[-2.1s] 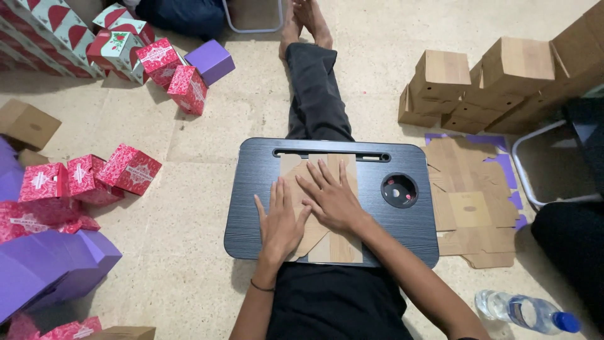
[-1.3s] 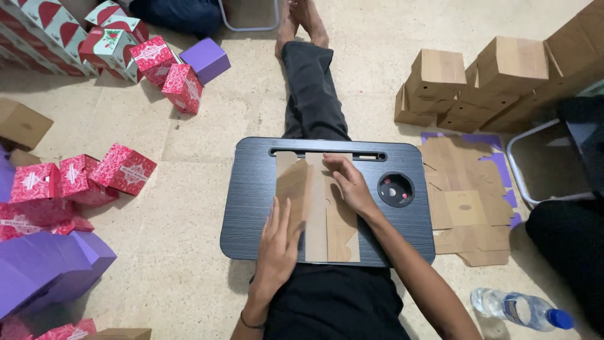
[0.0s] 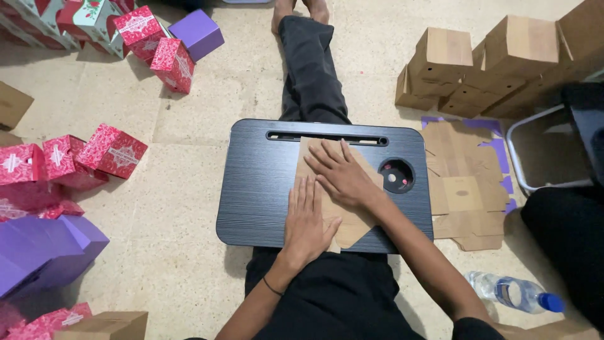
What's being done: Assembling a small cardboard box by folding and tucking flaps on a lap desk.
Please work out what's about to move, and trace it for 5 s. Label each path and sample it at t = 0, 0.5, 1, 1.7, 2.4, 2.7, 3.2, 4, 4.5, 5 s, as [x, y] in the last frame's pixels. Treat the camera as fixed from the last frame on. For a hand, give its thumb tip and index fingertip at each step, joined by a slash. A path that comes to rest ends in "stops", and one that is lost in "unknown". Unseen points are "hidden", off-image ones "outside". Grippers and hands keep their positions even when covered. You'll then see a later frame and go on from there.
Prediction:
brown wood-print cardboard box: [335, 194] [334, 195] [337, 196] [333, 194] [332, 196] [333, 194] [316, 192] [284, 187] [298, 189] [302, 192]
left hand: [343, 218]/[320, 182] [344, 205]/[311, 159] [321, 236]/[309, 201] [310, 250]/[304, 215] [324, 252]/[303, 199] [323, 233]/[308, 190] [290, 211]/[290, 181] [273, 211]/[283, 191] [303, 255]/[318, 218] [313, 257]/[316, 221]
right hand: [316, 178]/[303, 158] [314, 178]/[309, 152] [317, 180]/[309, 152] [332, 152]/[350, 125] [365, 200]/[375, 182] [364, 201]/[372, 179] [377, 208]/[381, 187] [334, 229]/[308, 227] [380, 225]/[370, 226] [387, 235]/[373, 226]

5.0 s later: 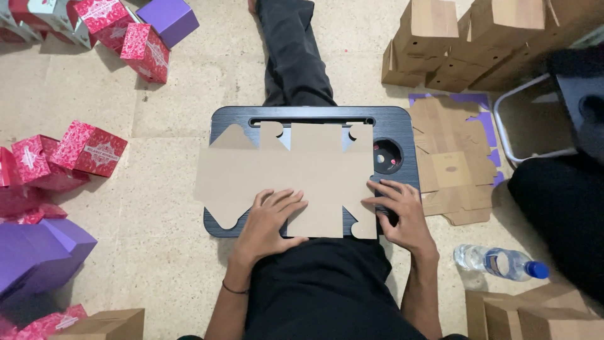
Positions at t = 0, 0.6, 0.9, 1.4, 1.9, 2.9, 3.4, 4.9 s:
left hand: [306, 241]/[307, 204] [299, 190]/[291, 187] [297, 191]/[292, 197] [297, 191]/[295, 197] [306, 195]/[305, 198] [303, 196]/[308, 183] [256, 231]/[273, 204] [290, 197]/[284, 182]
right hand: [379, 214]/[364, 206] [374, 223]/[359, 216] [362, 202]/[363, 205] [343, 194]/[343, 188] [347, 194]/[348, 191] [350, 199]/[354, 201] [360, 195]/[363, 197] [369, 193]/[370, 197]

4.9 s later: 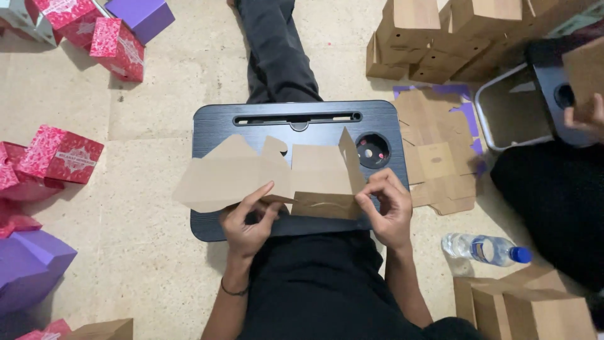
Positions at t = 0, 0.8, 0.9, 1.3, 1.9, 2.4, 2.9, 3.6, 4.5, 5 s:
brown wood-print cardboard box: [281, 177] [273, 174] [272, 172] [279, 169] [284, 152] [273, 149] [285, 150] [308, 165] [315, 166] [316, 167]
left hand: [278, 199]/[271, 184] [291, 205]/[285, 195] [289, 205]/[284, 193] [302, 211]/[306, 198] [279, 197]/[269, 194] [263, 228]/[270, 198] [269, 222]/[273, 224] [308, 247]/[297, 198] [292, 223]/[298, 220] [290, 204]/[292, 204]
right hand: [357, 192]/[359, 195] [338, 205]/[342, 208] [335, 208]/[340, 210] [332, 206]/[335, 207] [315, 236]/[316, 220] [348, 199]/[344, 195] [332, 180]/[320, 169] [339, 216]/[327, 210] [342, 221]/[335, 229] [349, 219]/[341, 230]

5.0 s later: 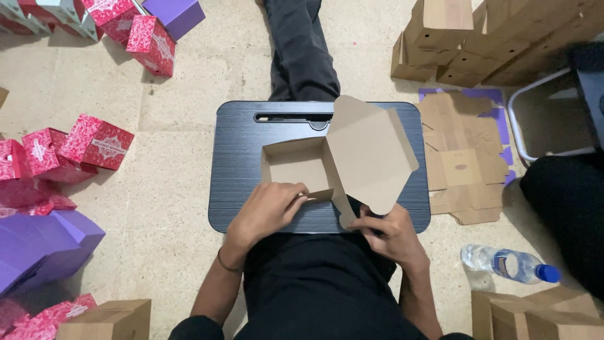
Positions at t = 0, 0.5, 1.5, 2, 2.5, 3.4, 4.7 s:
brown wood-print cardboard box: [332, 164] [339, 164] [344, 164] [343, 164] [344, 166] [342, 168] [332, 148]
left hand: [304, 199]/[306, 200] [310, 200]/[315, 201] [318, 179]/[331, 172] [318, 178]/[334, 160] [308, 190]/[332, 151] [293, 167]/[293, 166] [279, 163]/[279, 146]
right hand: [363, 219]/[354, 229] [343, 207]/[340, 205] [345, 195]/[344, 181] [336, 209]/[335, 179] [343, 210]/[336, 181] [344, 213]/[346, 177] [365, 182]/[371, 155]

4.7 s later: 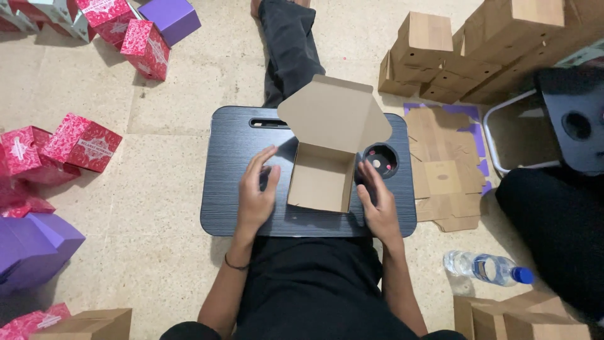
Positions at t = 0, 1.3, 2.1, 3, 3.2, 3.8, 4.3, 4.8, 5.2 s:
brown wood-print cardboard box: [327, 153] [317, 140] [319, 145] [320, 175] [320, 177] [318, 177] stops
left hand: [278, 165]/[277, 149] [281, 153]/[275, 125] [282, 119]/[282, 114] [299, 162]/[297, 136] [292, 173]/[301, 153] [295, 206]/[299, 182] [291, 202]/[298, 203] [277, 198]/[280, 175] [298, 184]/[279, 155]
right hand: [358, 186]/[363, 160] [356, 153]/[364, 129] [380, 119]/[354, 117] [354, 164]/[358, 141] [352, 178]/[354, 160] [350, 201]/[347, 176] [346, 201]/[342, 196] [362, 196]/[360, 168] [349, 188]/[351, 156]

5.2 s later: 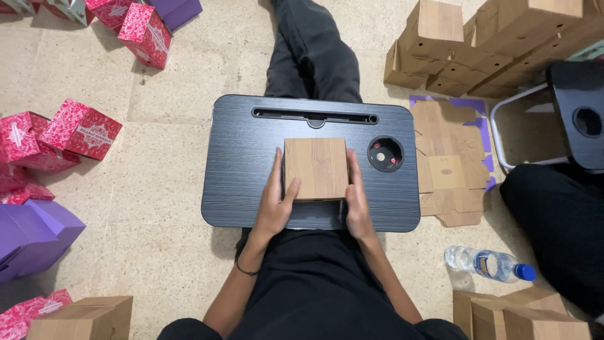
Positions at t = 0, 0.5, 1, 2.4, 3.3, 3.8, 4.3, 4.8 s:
brown wood-print cardboard box: [315, 169] [315, 168] [312, 166] [302, 179] [216, 189] [90, 216] outside outside
left hand: [298, 179]/[278, 148] [302, 211]/[299, 185] [293, 184]/[286, 155] [301, 229]/[271, 160] [227, 232]/[175, 189] [118, 214]/[124, 179] [179, 196]/[179, 182] [197, 193]/[197, 184]
right hand: [350, 183]/[353, 150] [332, 216]/[341, 178] [339, 191]/[364, 149] [321, 204]/[343, 159] [304, 191]/[299, 162] [116, 214]/[125, 188] outside/[19, 337] outside/[42, 332]

